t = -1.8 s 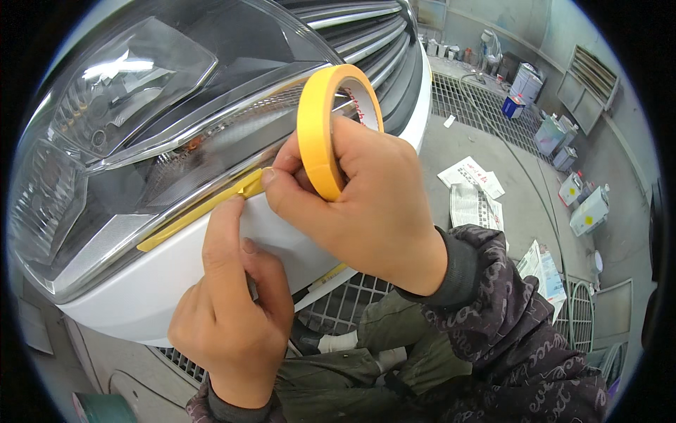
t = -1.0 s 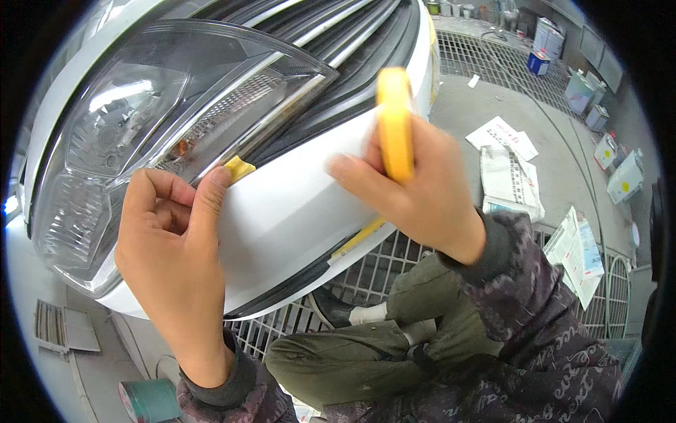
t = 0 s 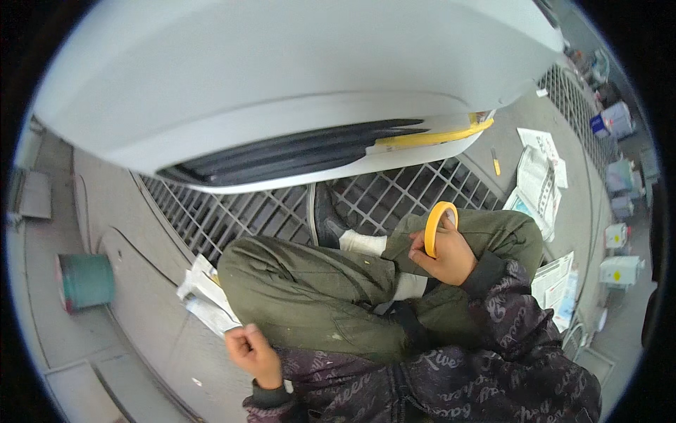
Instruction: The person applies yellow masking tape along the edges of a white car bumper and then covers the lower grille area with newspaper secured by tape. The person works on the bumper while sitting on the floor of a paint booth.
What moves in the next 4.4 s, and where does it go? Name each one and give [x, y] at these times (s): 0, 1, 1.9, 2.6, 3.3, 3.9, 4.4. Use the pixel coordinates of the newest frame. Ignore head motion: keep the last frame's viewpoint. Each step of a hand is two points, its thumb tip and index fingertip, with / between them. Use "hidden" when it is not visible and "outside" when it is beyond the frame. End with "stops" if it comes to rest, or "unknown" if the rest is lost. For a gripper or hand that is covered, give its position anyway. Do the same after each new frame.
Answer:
yellow masking tape roll: [440, 228] [486, 181] [545, 228] [548, 228] [551, 227] [546, 226] [544, 224]
left hand: [247, 326]/[248, 333] [229, 300]/[227, 294] [402, 166]/[429, 143] [359, 129]/[342, 152] [352, 170]/[375, 151] [291, 181]/[305, 156] [353, 160]/[377, 131]
right hand: [413, 255]/[416, 253] [458, 184]/[454, 144] [511, 224]/[514, 238] [512, 228]/[516, 241] [522, 224]/[519, 218] [516, 225]/[512, 223] [511, 224]/[509, 221]

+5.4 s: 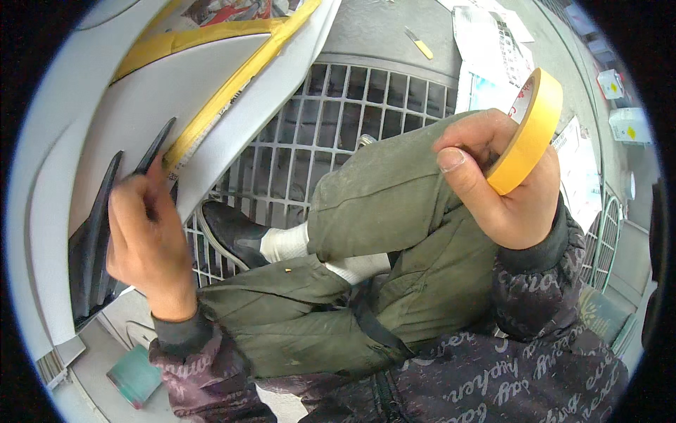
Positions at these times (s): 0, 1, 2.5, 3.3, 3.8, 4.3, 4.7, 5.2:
yellow masking tape roll: [524, 131] [545, 119] [591, 199] [375, 251] [251, 336] [225, 322] [245, 325] [303, 242]
newspaper sheet with colorful picture: hidden hidden [223, 360] [228, 332] [203, 394] [162, 385] [230, 356] [257, 330]
left hand: [159, 163]/[147, 192] [294, 113]/[295, 95] [187, 321]/[184, 322] [242, 346]/[247, 351] outside/[180, 403] [161, 409]/[146, 398] [275, 413]/[259, 400] [204, 348]/[199, 337]
right hand: [446, 152]/[447, 144] [457, 143]/[463, 132] [528, 245]/[556, 171] [375, 289]/[350, 275] [262, 364]/[239, 343] [239, 354]/[210, 322] [238, 358]/[232, 327] [293, 279]/[289, 258]

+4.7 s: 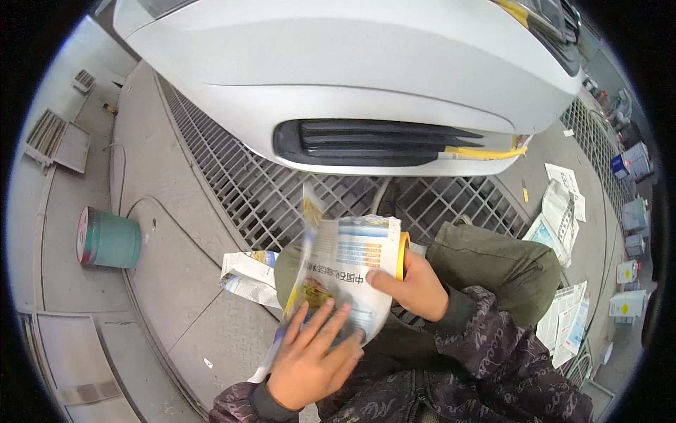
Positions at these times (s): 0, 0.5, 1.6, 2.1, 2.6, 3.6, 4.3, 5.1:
yellow masking tape roll: [402, 255] [441, 239] [527, 215] [448, 293] [443, 290] [478, 319] [593, 247] [516, 179]
newspaper sheet with colorful picture: [336, 280] [343, 283] [376, 232] [335, 292] [333, 294] [349, 302] [390, 362] [370, 260]
left hand: [351, 353]/[352, 329] [259, 269]/[253, 257] [238, 234]/[239, 235] [258, 345]/[256, 345] [361, 355]/[367, 343] [391, 344]/[396, 331] [202, 363]/[209, 347] [242, 213]/[245, 206]
right hand: [372, 277]/[366, 256] [418, 258]/[417, 246] [515, 209]/[509, 211] [432, 307]/[431, 301] [418, 304]/[427, 302] [451, 327]/[438, 321] [554, 271]/[553, 264] [482, 188]/[483, 183]

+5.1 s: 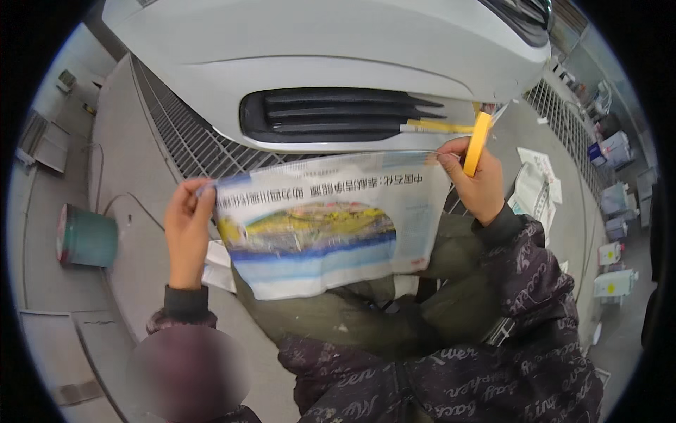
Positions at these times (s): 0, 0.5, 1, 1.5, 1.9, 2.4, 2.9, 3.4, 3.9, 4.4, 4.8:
yellow masking tape roll: [477, 144] [494, 115] [506, 107] [532, 142] [504, 158] [484, 155] [480, 154] [484, 150] [500, 142] [561, 137] [570, 151]
newspaper sheet with colorful picture: [327, 222] [317, 117] [324, 97] [345, 164] [413, 202] [417, 194] [426, 189] [421, 186] [438, 181] [448, 187] [439, 200]
left hand: [207, 187]/[210, 181] [327, 124]/[280, 125] [312, 92]/[256, 105] [414, 165]/[406, 151] [406, 199]/[398, 191] [398, 188]/[382, 179] [422, 170]/[412, 160] [414, 173]/[404, 158] [416, 182]/[417, 171] [383, 195]/[388, 188] [371, 213]/[364, 200]
right hand: [443, 155]/[443, 150] [460, 109]/[464, 106] [476, 98]/[479, 100] [475, 160]/[478, 154] [450, 195]/[455, 179] [445, 200]/[455, 185] [439, 197]/[453, 187] [443, 191]/[455, 182] [446, 171]/[453, 158] [509, 158]/[515, 155] [520, 179]/[529, 157]

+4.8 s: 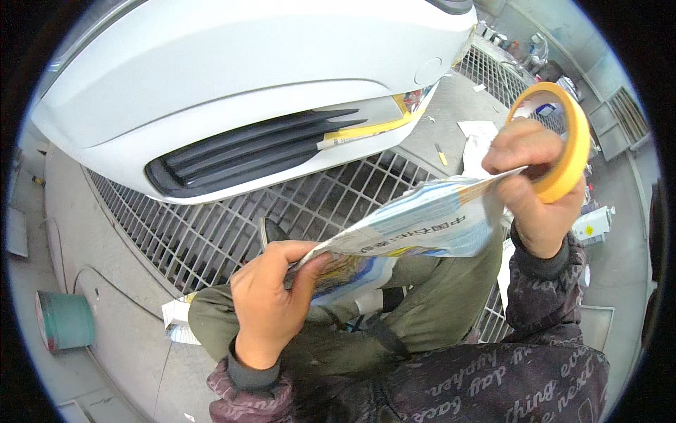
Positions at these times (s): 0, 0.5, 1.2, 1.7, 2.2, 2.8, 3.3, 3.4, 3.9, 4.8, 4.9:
yellow masking tape roll: [548, 142] [514, 137] [460, 155] [467, 159] [500, 139] [571, 117] [557, 123] [530, 129] [358, 243] [328, 262] [314, 289]
newspaper sheet with colorful picture: [396, 233] [375, 241] [402, 240] [405, 242] [417, 243] [431, 226] [375, 258] [349, 294] [308, 358] [276, 345] [276, 345]
left hand: [322, 258]/[310, 247] [323, 266]/[297, 237] [403, 223]/[365, 200] [389, 208]/[374, 187] [404, 205]/[393, 194] [328, 230]/[327, 232] [228, 320]/[224, 326] [212, 361]/[194, 362] [200, 364]/[196, 377] [180, 349]/[173, 345] [269, 350]/[240, 324]
right hand: [490, 188]/[498, 158] [438, 209]/[462, 181] [421, 232]/[435, 212] [426, 231]/[444, 217] [435, 202]/[445, 186] [523, 135]/[522, 124] [544, 132]/[538, 119] [516, 135]/[510, 125] [336, 259]/[337, 257] [316, 303]/[302, 283] [311, 348]/[286, 324]

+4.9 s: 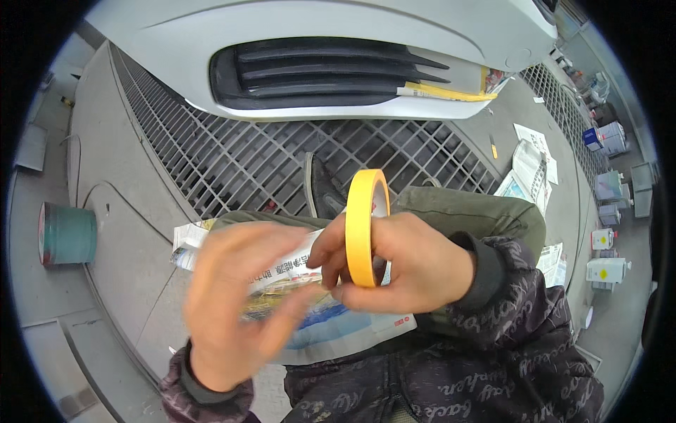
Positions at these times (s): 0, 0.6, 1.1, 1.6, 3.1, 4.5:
yellow masking tape roll: [367, 226] [361, 227] [353, 250] [343, 266] [392, 191] [393, 190]
newspaper sheet with colorful picture: [312, 301] [312, 301] [312, 301] [312, 301] [288, 284] [364, 250]
left hand: [301, 283]/[282, 240] [341, 285]/[335, 270] [335, 294]/[328, 285] [329, 314]/[319, 303] [200, 259]/[201, 257] [329, 225]/[323, 224]
right hand: [345, 292]/[324, 258] [331, 286]/[315, 248] [332, 300]/[317, 265] [325, 319]/[317, 277] [381, 213]/[396, 204] [378, 208]/[394, 204]

